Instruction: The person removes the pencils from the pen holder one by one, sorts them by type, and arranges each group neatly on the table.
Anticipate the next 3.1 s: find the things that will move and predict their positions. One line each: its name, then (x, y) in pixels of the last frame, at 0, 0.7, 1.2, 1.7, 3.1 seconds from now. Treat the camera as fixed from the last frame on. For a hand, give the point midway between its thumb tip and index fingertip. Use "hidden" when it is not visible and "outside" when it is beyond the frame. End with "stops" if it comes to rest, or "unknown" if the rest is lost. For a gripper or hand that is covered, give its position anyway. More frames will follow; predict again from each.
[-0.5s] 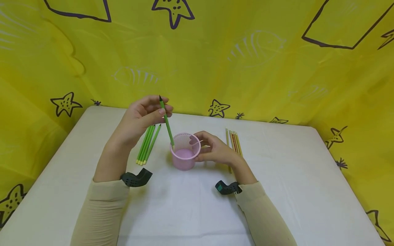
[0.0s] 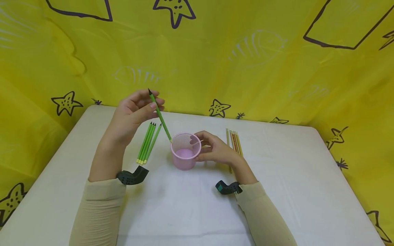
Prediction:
green pencil: (160, 115) (162, 122) (163, 128) (162, 134) (158, 141)
left hand: (160, 101) (166, 108) (169, 112) (170, 118) (168, 125)

